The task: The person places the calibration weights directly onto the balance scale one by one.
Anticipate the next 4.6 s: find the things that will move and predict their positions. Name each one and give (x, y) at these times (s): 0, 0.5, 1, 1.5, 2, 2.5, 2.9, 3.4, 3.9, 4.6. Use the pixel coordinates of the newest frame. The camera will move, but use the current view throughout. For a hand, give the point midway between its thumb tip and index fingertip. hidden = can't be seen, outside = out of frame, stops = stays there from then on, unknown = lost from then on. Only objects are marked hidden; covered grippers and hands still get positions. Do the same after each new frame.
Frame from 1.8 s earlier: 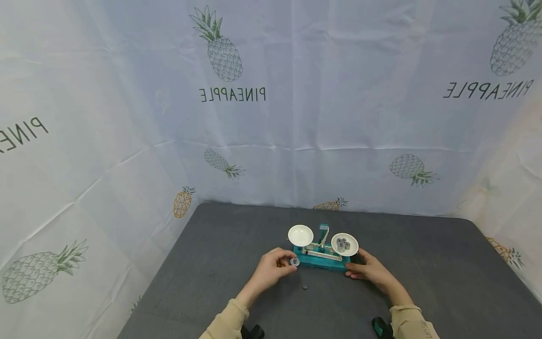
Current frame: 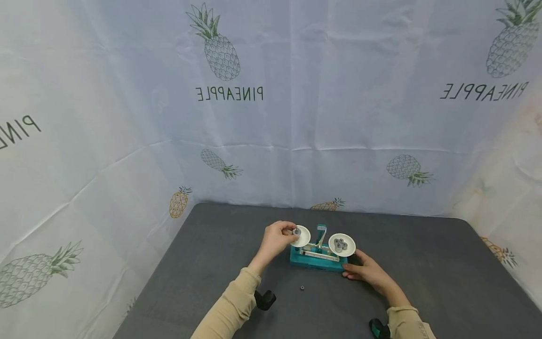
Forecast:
small silver calibration weight: (302, 287) (302, 287) (302, 287) (302, 287) hidden hidden hidden hidden hidden (292, 240)
left hand: (298, 235) (298, 236) (298, 237) (308, 270) (307, 286) (306, 292) (305, 293) (303, 292) (298, 275) (293, 245)

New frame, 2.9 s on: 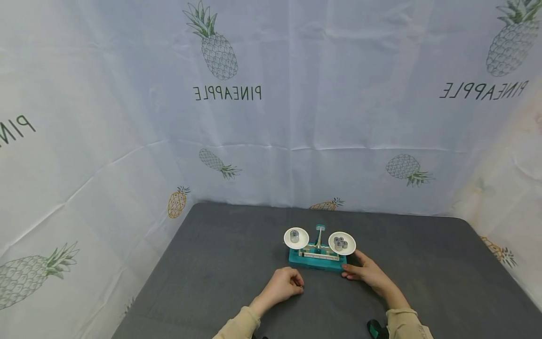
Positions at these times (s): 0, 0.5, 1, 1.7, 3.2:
left hand: (303, 293) (302, 292) (297, 275) (291, 246) (299, 246)

